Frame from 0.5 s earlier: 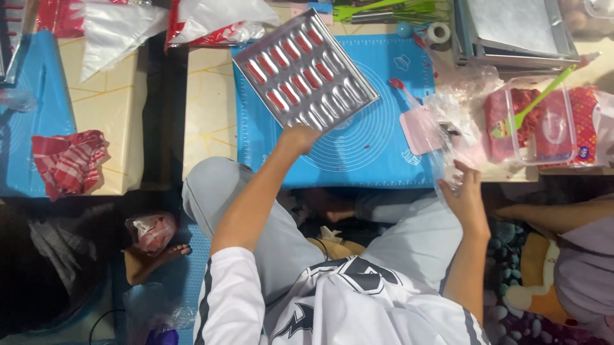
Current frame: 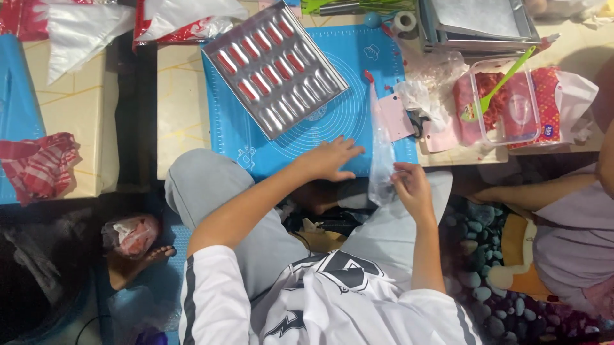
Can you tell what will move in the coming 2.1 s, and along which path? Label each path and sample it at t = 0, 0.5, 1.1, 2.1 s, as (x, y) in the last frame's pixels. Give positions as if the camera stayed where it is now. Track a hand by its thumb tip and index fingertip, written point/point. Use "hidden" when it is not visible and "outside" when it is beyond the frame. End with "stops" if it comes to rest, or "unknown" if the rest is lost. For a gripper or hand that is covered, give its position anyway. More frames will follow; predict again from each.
clear plastic piping bag with red tip: (381, 151) (366, 148) (352, 138) (340, 133)
left hand: (352, 174)/(361, 150) (367, 170)/(367, 137) (342, 146)/(345, 139) (336, 121)/(341, 119)
right hand: (394, 177)/(397, 165) (376, 169)/(373, 157) (348, 146)/(344, 115) (364, 134)/(351, 121)

